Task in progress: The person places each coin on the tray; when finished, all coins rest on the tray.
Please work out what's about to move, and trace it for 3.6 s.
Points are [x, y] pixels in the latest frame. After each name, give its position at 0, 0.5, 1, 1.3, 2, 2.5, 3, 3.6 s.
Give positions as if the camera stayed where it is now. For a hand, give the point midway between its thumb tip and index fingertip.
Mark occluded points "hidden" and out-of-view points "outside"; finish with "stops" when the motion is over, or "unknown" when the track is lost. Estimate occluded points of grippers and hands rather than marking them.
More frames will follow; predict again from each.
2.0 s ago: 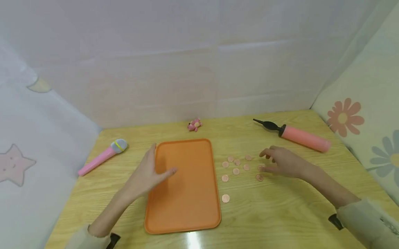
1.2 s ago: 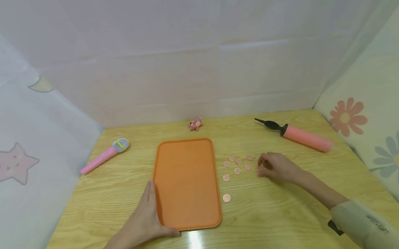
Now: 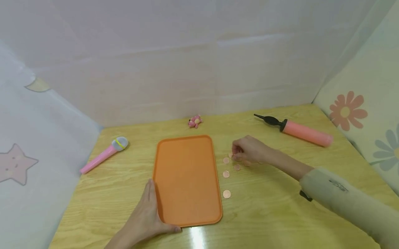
small copper coin: [233, 156] [180, 150] stops
small copper coin: hidden hidden hidden hidden hidden [259, 158] [258, 156] [224, 143]
right hand: [228, 158] [174, 149] [171, 149] [175, 147] [249, 154] [252, 158] [253, 157] [220, 142]

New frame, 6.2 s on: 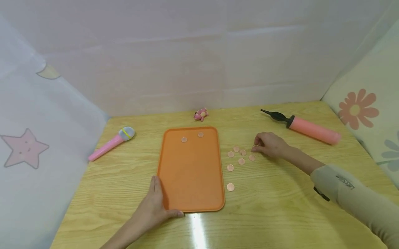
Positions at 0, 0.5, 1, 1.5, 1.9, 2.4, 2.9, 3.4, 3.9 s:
small copper coin: [253, 149] [221, 135] [174, 137] stops
right hand: [249, 148] [215, 134] [169, 136] [170, 133] [211, 142] [244, 152] [246, 152] stops

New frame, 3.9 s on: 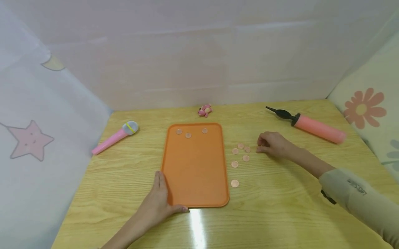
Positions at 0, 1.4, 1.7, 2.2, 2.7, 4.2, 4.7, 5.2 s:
small copper coin: [258, 149] [178, 139] [177, 142] stops
small copper coin: [247, 149] [247, 149] [247, 149] [247, 149] [247, 149] [214, 134] [195, 138] [194, 138]
right hand: [253, 148] [175, 139] [173, 142] [201, 138] [246, 149] [208, 132] [189, 136] [190, 135]

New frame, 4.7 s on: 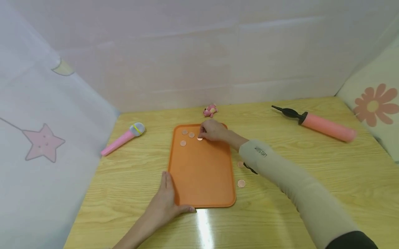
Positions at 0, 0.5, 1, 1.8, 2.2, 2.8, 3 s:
small copper coin: [241, 183] [241, 183] [241, 183] [241, 183] [238, 180] [217, 146] [212, 143]
right hand: [195, 137] [195, 135] [224, 156] [237, 182] [232, 181] [213, 146] [207, 142]

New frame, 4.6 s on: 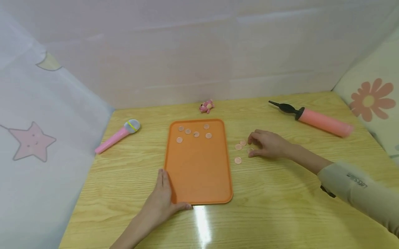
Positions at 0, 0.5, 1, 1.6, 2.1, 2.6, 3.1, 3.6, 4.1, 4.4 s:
small copper coin: [250, 153] [250, 149] [214, 145] stops
small copper coin: [243, 142] [243, 142] [243, 142] [243, 142] [243, 142] [243, 142] [241, 143] [243, 143] [238, 139] [220, 135]
right hand: [244, 149] [243, 149] [208, 144] [206, 147] [210, 140] [237, 144] [235, 144] [238, 143] [233, 137] [213, 134]

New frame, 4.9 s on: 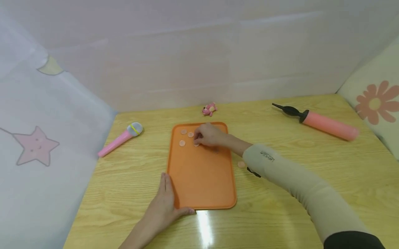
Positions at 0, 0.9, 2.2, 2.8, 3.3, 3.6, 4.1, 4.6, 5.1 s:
small copper coin: hidden hidden [242, 151] [221, 138] [190, 149] stops
right hand: [189, 143] [198, 139] [237, 154] [217, 141] [186, 149] [187, 147] [190, 143] [231, 154] [230, 160]

